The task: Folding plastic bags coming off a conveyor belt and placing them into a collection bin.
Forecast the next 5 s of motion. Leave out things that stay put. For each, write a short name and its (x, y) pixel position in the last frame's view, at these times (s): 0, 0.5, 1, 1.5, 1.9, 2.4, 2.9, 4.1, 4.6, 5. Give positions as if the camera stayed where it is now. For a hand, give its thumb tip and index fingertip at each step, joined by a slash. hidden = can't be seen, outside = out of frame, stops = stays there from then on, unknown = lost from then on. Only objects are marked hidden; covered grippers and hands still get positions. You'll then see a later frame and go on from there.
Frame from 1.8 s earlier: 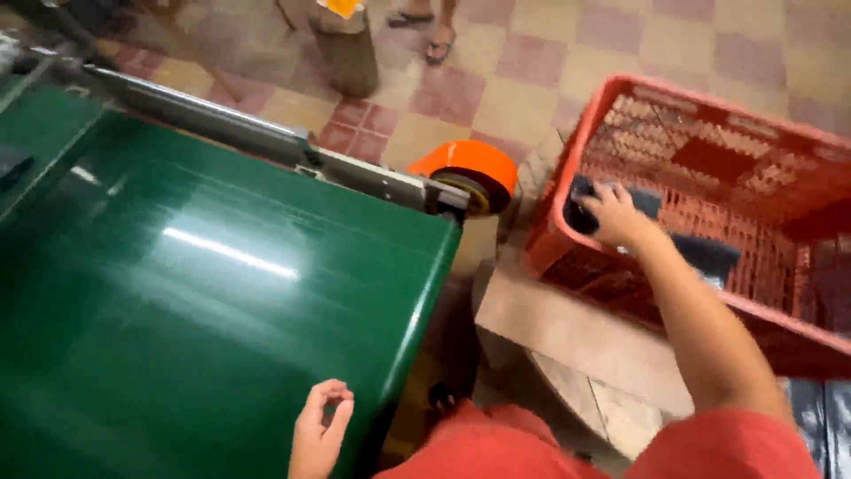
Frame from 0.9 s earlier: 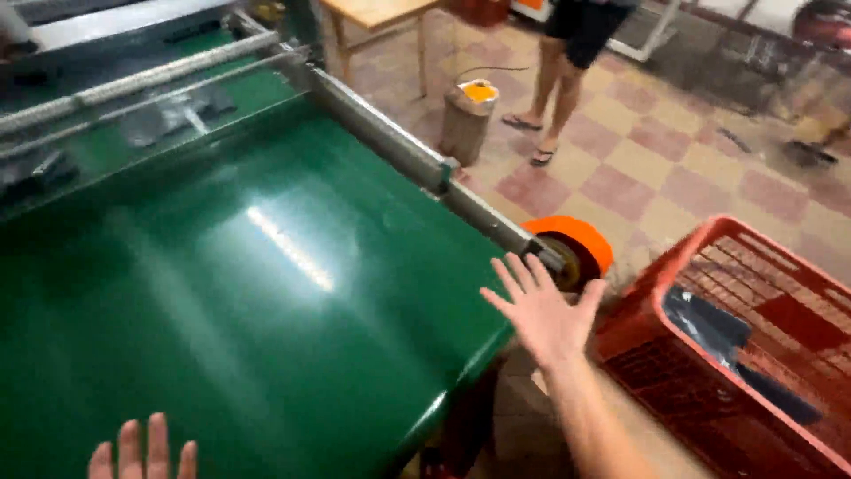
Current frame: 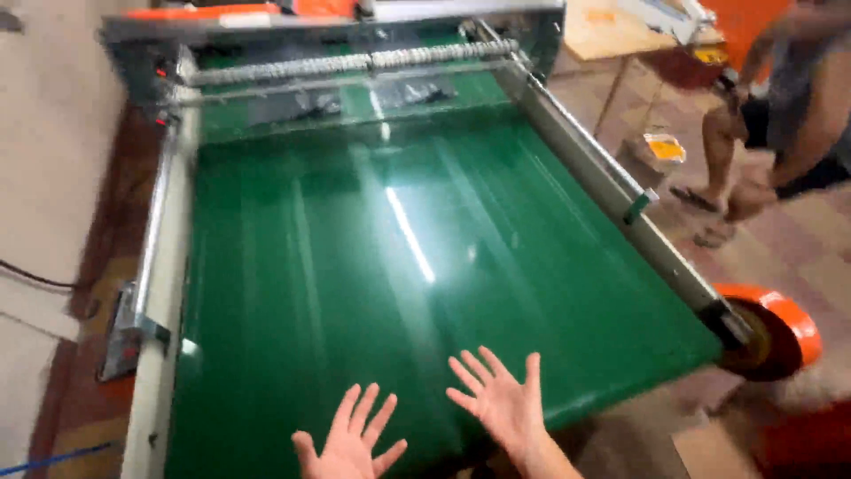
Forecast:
black plastic bag: (410, 88) (410, 88) (410, 88) (410, 88) (410, 88) (505, 298) (509, 298) (498, 259) stops
left hand: (299, 428)/(358, 384) (336, 393)/(385, 369) (355, 260)/(363, 241) unknown
right hand: (536, 351)/(479, 345) (542, 345)/(497, 335) (588, 234)/(555, 228) outside/(831, 126) (664, 227)/(654, 225) (592, 326)/(626, 311) (599, 345)/(618, 349) (549, 205)/(524, 221) (567, 286)/(575, 287) (563, 273)/(567, 267)

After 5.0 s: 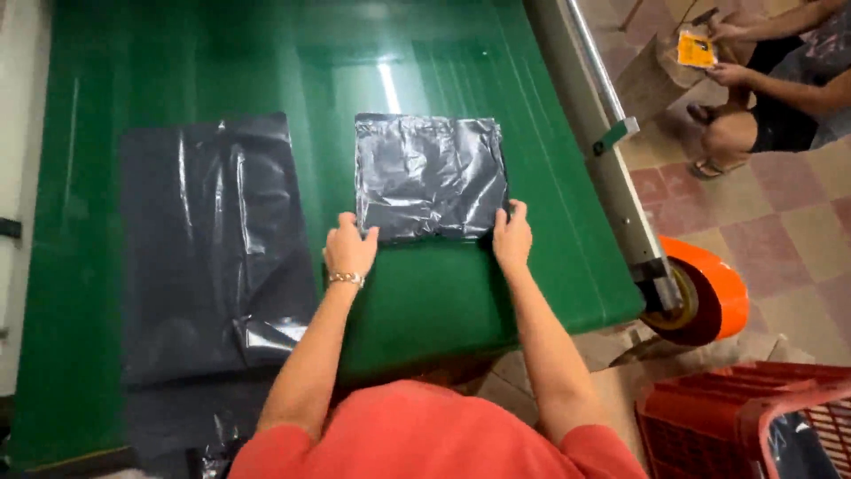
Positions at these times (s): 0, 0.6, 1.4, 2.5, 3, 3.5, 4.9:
black plastic bag: (431, 177) (443, 205) (435, 211) (425, 245) (465, 255) (470, 263) (470, 263)
black plastic bag: (213, 273) (213, 273) (213, 273) (213, 273) (213, 273) (212, 259) (181, 266)
left hand: (376, 224)/(355, 219) (373, 263)/(360, 243) (357, 174)/(399, 194) (388, 291)/(383, 265) (431, 226)/(431, 258) (281, 286)/(265, 262) (261, 326)/(254, 289)
right hand: (503, 209)/(511, 202) (523, 239)/(538, 223) (494, 193)/(492, 175) (460, 263)/(470, 227) (459, 303)/(455, 297) (381, 331)/(381, 317) (275, 375)/(277, 374)

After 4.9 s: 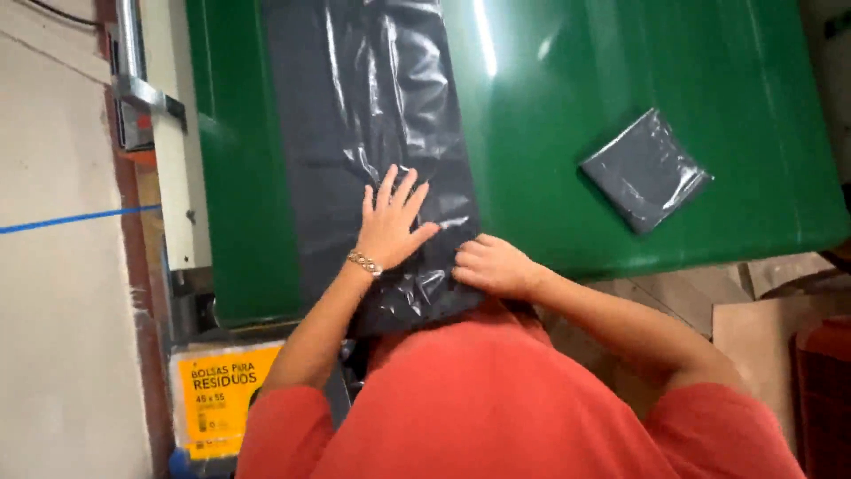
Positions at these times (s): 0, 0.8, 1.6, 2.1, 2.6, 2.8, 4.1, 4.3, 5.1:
black plastic bag: (376, 153) (353, 60) (346, 78) (361, 90) (378, 117) (388, 167) (487, 142) (619, 163) (682, 167)
left hand: (434, 223)/(424, 185) (293, 115)/(282, 121) (257, 59)/(303, 65) (322, 151)/(302, 124) (371, 203)/(376, 186) (390, 174)/(391, 195) (440, 155)/(418, 148) (555, 147)/(530, 141) (629, 132)/(623, 127)
right hand: (459, 271)/(455, 271) (420, 2)/outside (433, 79)/(425, 70) (448, 123)/(435, 115) (378, 202)/(367, 175) (403, 216)/(386, 208) (479, 166)/(511, 133) (614, 171)/(625, 148) (685, 169)/(690, 162)

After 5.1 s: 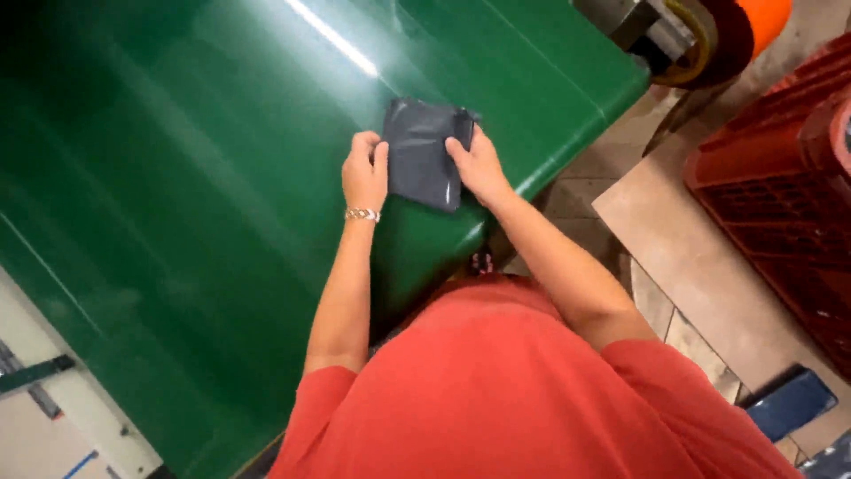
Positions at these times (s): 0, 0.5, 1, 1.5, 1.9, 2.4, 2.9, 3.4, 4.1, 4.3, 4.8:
black plastic bag: (427, 153) (423, 158) (492, 141) outside outside (847, 158) (850, 156) outside stops
left hand: (382, 143)/(376, 141) (404, 140)/(376, 129) (497, 133)/(486, 107) outside (815, 170)/outside (803, 148)/outside (831, 167)/outside (608, 194)/(608, 155) (448, 266)/(415, 224) (441, 265)/(403, 215) (432, 267)/(430, 269)
right hand: (450, 138)/(455, 125) (442, 153)/(464, 103) (512, 139)/(520, 90) outside outside outside (824, 200)/outside (747, 159)/(736, 123) (480, 116)/(499, 75) (482, 112)/(510, 74) (524, 151)/(539, 130)

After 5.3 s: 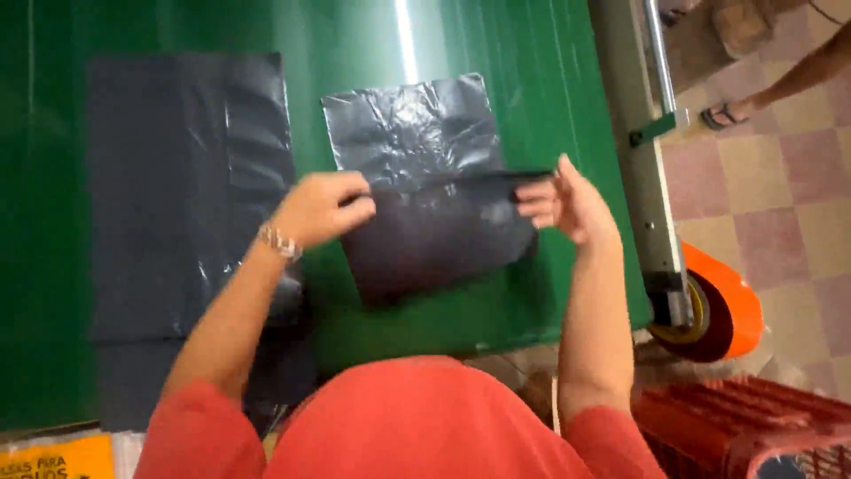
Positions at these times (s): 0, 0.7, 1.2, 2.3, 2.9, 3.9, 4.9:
black plastic bag: (428, 193) (427, 119) (416, 115) (430, 191) (447, 211) (465, 212) (465, 212)
black plastic bag: (189, 220) (189, 220) (189, 220) (189, 220) (189, 220) (190, 249) (64, 363)
left hand: (373, 205)/(366, 202) (351, 103)/(340, 98) (338, 132)/(381, 149) (417, 229)/(397, 181) (416, 273)/(409, 266) (284, 217)/(285, 209) (188, 315)/(183, 292)
right hand: (565, 159)/(524, 191) (454, 101)/(466, 64) (465, 123)/(465, 115) (421, 201)/(440, 155) (412, 277)/(410, 255) (497, 268)/(501, 260) (262, 324)/(247, 324)

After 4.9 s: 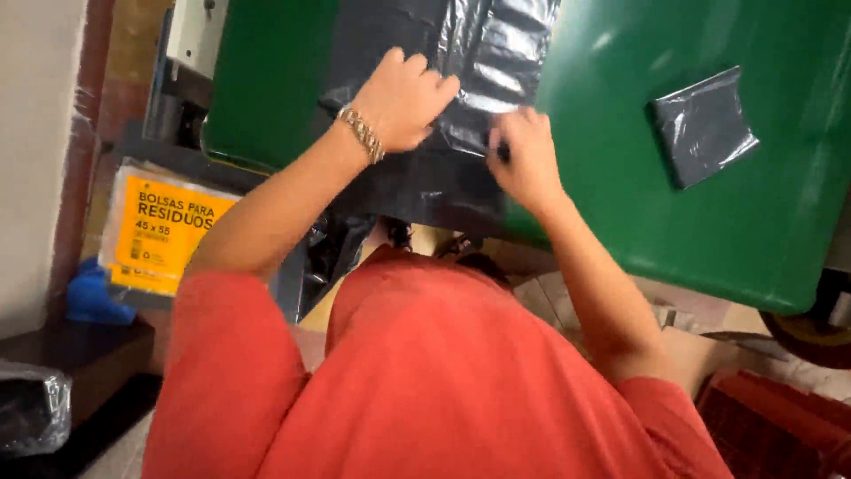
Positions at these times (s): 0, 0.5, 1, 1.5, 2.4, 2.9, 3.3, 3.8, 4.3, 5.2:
black plastic bag: (441, 87) (436, 89) (453, 9) outside outside outside outside (469, 23) (482, 51) (730, 126)
left hand: (427, 118)/(439, 91) (365, 190)/(375, 174) (334, 102)/(332, 94) outside outside outside outside (419, 78)/(412, 70) (456, 19)/(429, 24) (713, 86)/(693, 71)
right hand: (499, 154)/(497, 146) (468, 235)/(468, 203) (509, 161)/(516, 150) outside outside (531, 27)/(532, 6) outside (417, 88)/(416, 62) (499, 78)/(491, 80) (745, 143)/(802, 145)

